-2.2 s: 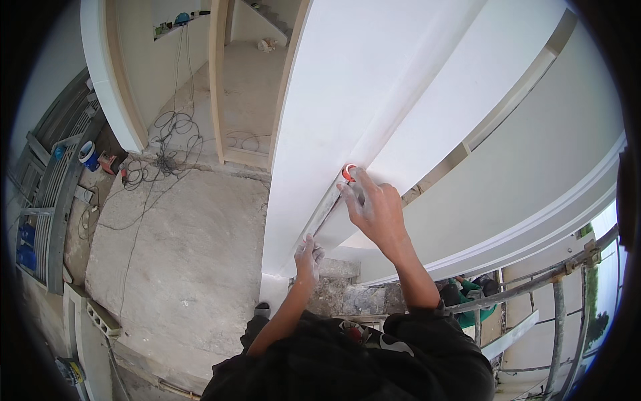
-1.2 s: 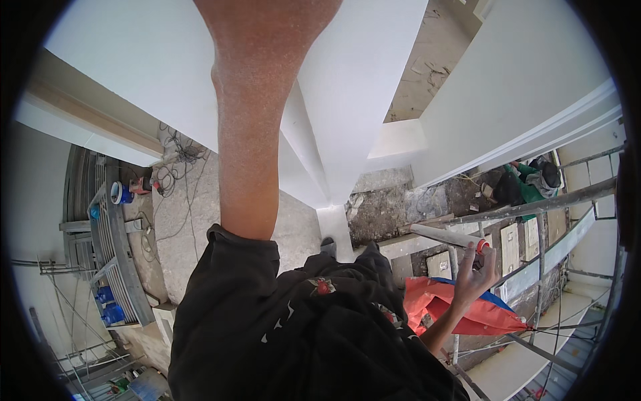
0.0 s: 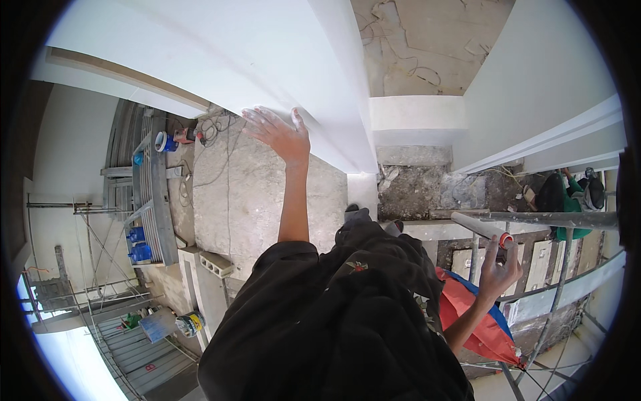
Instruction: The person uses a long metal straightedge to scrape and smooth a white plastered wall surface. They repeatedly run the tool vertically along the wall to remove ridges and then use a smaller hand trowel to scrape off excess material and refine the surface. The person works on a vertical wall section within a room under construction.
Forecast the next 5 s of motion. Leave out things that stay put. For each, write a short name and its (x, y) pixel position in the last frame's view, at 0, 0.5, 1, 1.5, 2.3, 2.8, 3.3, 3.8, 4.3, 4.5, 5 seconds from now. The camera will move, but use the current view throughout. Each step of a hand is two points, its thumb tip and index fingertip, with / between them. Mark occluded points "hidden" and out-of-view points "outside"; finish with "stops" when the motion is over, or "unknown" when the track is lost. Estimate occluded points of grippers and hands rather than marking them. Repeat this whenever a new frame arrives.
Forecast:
sandpaper-wrapped pipe with orange ends: (479, 227) (473, 209) (441, 190) (397, 185) (331, 141) (321, 109) (314, 108) (315, 111) (286, 72) (290, 77) (303, 69)
left hand: (299, 110)/(256, 107) (390, 187)/(382, 175) (438, 189)/(433, 176) (407, 185)/(391, 176) (297, 129)/(259, 124) (288, 118)/(258, 116) (283, 114)/(261, 114) (282, 115)/(262, 112) (283, 114)/(263, 110) stops
right hand: (497, 239)/(501, 244) (493, 237)/(498, 242) (494, 252)/(498, 248) (406, 217)/(411, 195) (337, 157)/(338, 145) (327, 129)/(331, 124) (318, 118)/(323, 111) (318, 116)/(310, 111) (266, 71)/(243, 64) (272, 76)/(251, 68) (258, 62)/(233, 51)

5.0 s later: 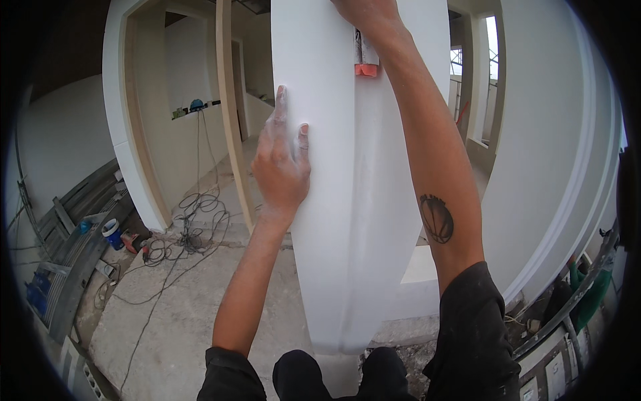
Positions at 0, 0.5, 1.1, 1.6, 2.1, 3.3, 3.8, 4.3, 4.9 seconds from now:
sandpaper-wrapped pipe with orange ends: (366, 45) (369, 39) (359, 53) hidden hidden hidden outside (352, 6) outside
left hand: (298, 126)/(280, 93) (302, 133)/(282, 97) (296, 137)/(278, 103) (293, 138)/(277, 106) (292, 139)/(277, 106) (295, 154)/(284, 121) (290, 159)/(278, 125) (284, 157)/(273, 123) (292, 157)/(280, 122)

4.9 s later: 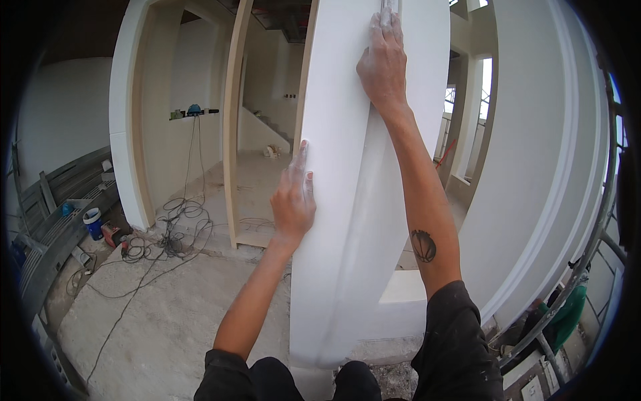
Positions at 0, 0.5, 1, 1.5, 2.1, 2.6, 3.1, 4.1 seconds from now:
sandpaper-wrapped pipe with orange ends: (390, 11) (394, 2) outside (387, 2) (382, 30) (385, 18) (384, 3) (334, 248)
left hand: (306, 174)/(301, 143) (311, 173)/(305, 141) (311, 175)/(306, 144) (309, 175)/(304, 144) (301, 176)/(298, 144) (303, 173)/(299, 143) (306, 176)/(302, 144) (336, 121)/(355, 87)
right hand: (374, 49)/(373, 20) (380, 31)/(378, 6) (379, 29)/(374, 7) (379, 45)/(371, 17) (365, 76)/(363, 45) (372, 70)/(365, 37) (375, 49)/(368, 19) (315, 294)/(309, 278)

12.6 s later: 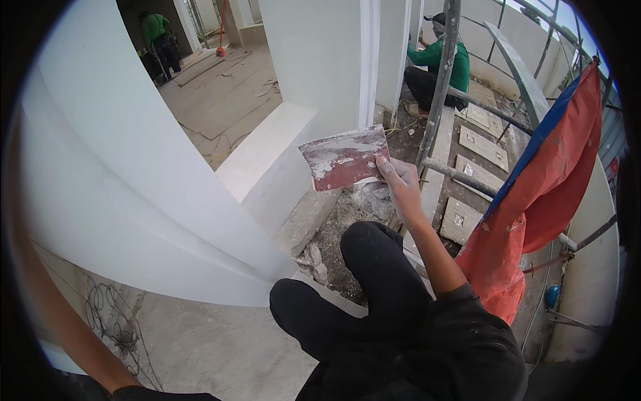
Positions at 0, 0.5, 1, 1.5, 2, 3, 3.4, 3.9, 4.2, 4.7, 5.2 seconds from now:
worn reddish sandpaper sheet: (346, 158) (389, 122) (415, 96) (370, 127) (290, 188) (253, 234) (245, 241) (224, 255) (246, 245) (275, 245) (282, 253)
right hand: (382, 158)/(366, 167) (406, 123)/(407, 120) (418, 102)/(415, 95) (421, 103)/(424, 101) (302, 168)/(304, 169) (297, 244)/(276, 214) (274, 265)/(253, 246) (259, 276)/(228, 235) (278, 256)/(253, 237) (287, 239)/(284, 260) (304, 253)/(289, 248)

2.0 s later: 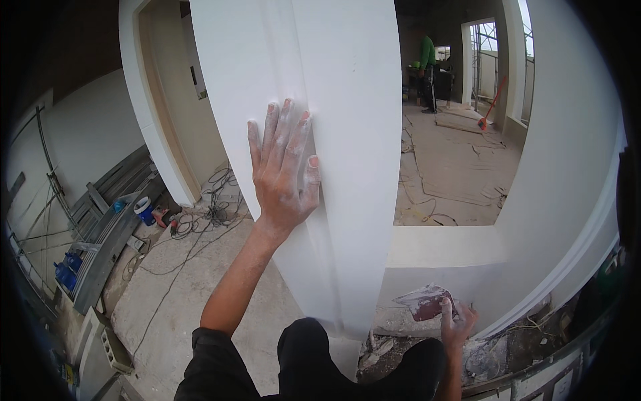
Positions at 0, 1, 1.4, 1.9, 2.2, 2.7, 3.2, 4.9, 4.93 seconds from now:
worn reddish sandpaper sheet: (426, 303) (369, 302) (359, 298) (335, 294) (354, 307) (369, 324) (367, 331) (368, 342) (368, 341)
left hand: (307, 155)/(305, 113) (373, 307)/(355, 278) (359, 307)/(354, 292) (311, 304)/(313, 281) (347, 301)/(346, 280) (378, 315)/(372, 302) (362, 332)/(352, 313) (381, 327)/(379, 324) (381, 326)/(378, 324)
right hand: (448, 300)/(449, 301) (381, 339)/(397, 307) (352, 331)/(358, 308) (334, 328)/(353, 288) (358, 335)/(365, 305) (379, 332)/(361, 336) (376, 347)/(374, 333) (372, 351)/(369, 345) (372, 351)/(368, 345)

